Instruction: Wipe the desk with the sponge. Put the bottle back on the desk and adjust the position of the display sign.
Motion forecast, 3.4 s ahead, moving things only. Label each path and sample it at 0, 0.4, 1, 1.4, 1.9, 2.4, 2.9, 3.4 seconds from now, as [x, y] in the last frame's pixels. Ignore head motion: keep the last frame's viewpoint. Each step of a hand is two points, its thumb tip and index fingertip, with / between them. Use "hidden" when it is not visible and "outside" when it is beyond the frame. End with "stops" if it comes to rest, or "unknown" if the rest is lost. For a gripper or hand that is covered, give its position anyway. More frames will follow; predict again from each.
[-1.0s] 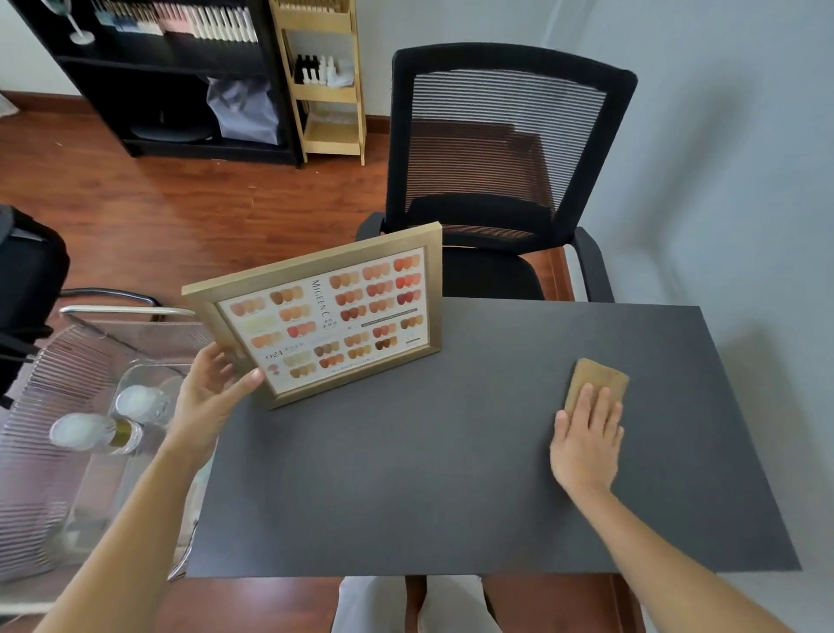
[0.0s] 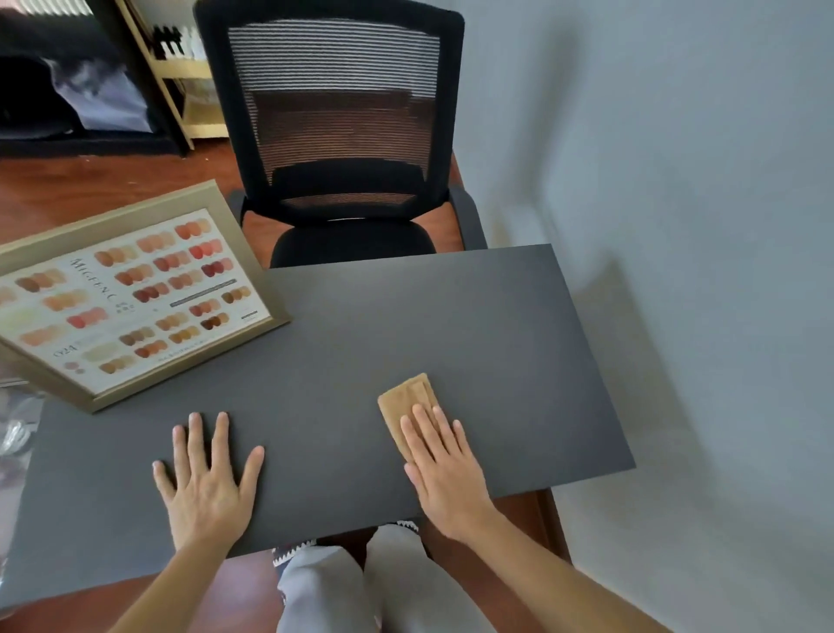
tan sponge: [410, 411] [580, 389] hidden hidden hidden hidden hidden hidden
white-capped clear bottle: outside outside outside outside outside [14, 378] [7, 384] [7, 384]
left hand: [254, 449]/[219, 421] [253, 452]/[216, 417] [102, 457]/[114, 474] outside outside outside outside outside/[50, 322]
right hand: [410, 462]/[408, 419] [575, 424]/[583, 395] [320, 409]/[310, 408] outside outside [1, 379]/[37, 373] outside [224, 221]/[243, 232]

